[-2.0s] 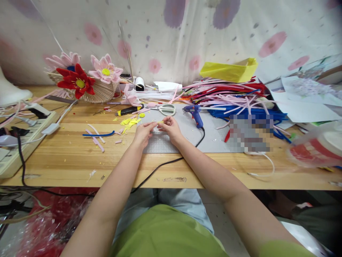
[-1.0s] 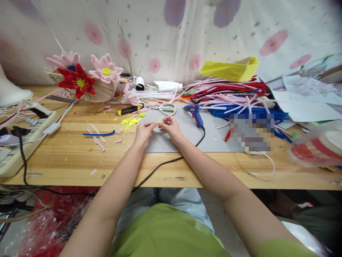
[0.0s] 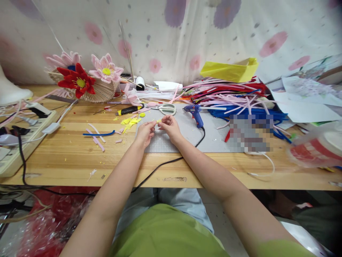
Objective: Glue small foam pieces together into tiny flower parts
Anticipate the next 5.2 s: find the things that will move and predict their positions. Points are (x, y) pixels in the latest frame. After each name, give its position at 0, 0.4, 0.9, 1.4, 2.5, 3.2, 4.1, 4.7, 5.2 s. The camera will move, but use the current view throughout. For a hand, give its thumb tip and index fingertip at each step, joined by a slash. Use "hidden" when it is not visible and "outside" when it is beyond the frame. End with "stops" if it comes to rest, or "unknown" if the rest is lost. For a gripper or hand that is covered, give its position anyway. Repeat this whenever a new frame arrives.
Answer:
right hand: (158, 122)/(164, 120) (158, 122)/(165, 119) (157, 122)/(164, 120) (155, 125)/(161, 120) (160, 121)/(165, 119) (156, 124)/(163, 119) (158, 123)/(165, 119) (186, 127)/(190, 127) (189, 114)/(192, 116)

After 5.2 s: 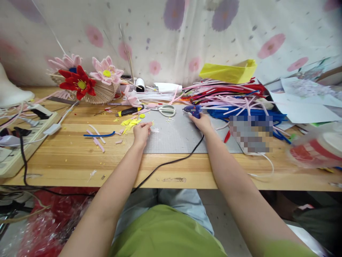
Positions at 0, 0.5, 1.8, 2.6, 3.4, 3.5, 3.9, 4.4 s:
blue hot glue gun: (195, 112) (177, 118) (175, 119) (183, 114) (198, 111) (196, 112) stops
right hand: (189, 115)/(192, 117) (170, 123)/(175, 128) (168, 125)/(174, 130) (175, 117)/(179, 125) (191, 113)/(193, 115) (190, 114)/(193, 115) (198, 128)/(200, 125) (197, 131)/(192, 130)

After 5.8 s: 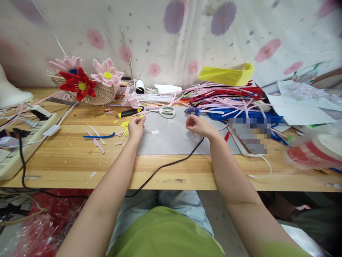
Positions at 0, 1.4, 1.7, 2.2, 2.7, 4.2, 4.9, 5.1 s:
small yellow foam piece: (145, 117) (152, 122) (152, 122) hidden hidden hidden hidden hidden
left hand: (145, 116)/(145, 121) (151, 122)/(151, 124) (151, 122)/(151, 124) (125, 111)/(130, 117) (128, 114)/(132, 115) (137, 116)/(140, 118) (169, 120)/(167, 123) (167, 119)/(166, 121)
right hand: (188, 128)/(187, 125) (167, 118)/(166, 114) (156, 123)/(152, 119) (157, 124)/(153, 120) (186, 124)/(180, 124) (167, 123)/(167, 120) (166, 117)/(171, 114) (168, 119)/(171, 112)

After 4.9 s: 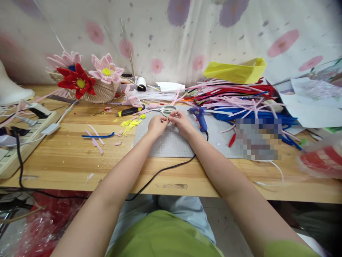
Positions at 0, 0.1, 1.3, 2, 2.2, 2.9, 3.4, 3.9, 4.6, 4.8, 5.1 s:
left hand: (171, 120)/(168, 123) (169, 119)/(167, 121) (152, 122)/(151, 121) (148, 117)/(151, 115) (154, 117)/(158, 115) (159, 121)/(161, 115) (166, 122)/(166, 111) (156, 119)/(156, 111) (130, 119)/(129, 114) (133, 119)/(131, 113) (148, 124)/(144, 122)
right hand: (168, 116)/(173, 114) (170, 119)/(173, 112) (176, 119)/(172, 114) (173, 114)/(170, 115) (175, 113)/(170, 112) (174, 114)/(174, 112) (169, 117)/(171, 113) (170, 119)/(170, 116) (154, 120)/(154, 120) (154, 123)/(154, 122) (156, 120)/(154, 121)

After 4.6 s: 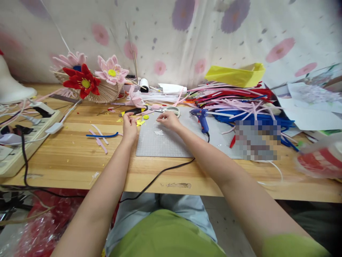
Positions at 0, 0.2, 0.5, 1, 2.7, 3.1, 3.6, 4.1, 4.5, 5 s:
left hand: (134, 119)/(133, 114) (137, 120)/(135, 113) (152, 125)/(147, 122) (158, 126)/(152, 128) (132, 114)/(132, 120) (146, 123)/(143, 127) (158, 131)/(157, 131) stops
right hand: (157, 120)/(157, 121) (157, 124)/(157, 123) (159, 121)/(157, 122) (158, 127)/(156, 129) (191, 122)/(197, 131) (208, 117)/(218, 125) (197, 117)/(201, 117) (195, 127)/(207, 133) (171, 130)/(168, 129) (160, 130)/(160, 131)

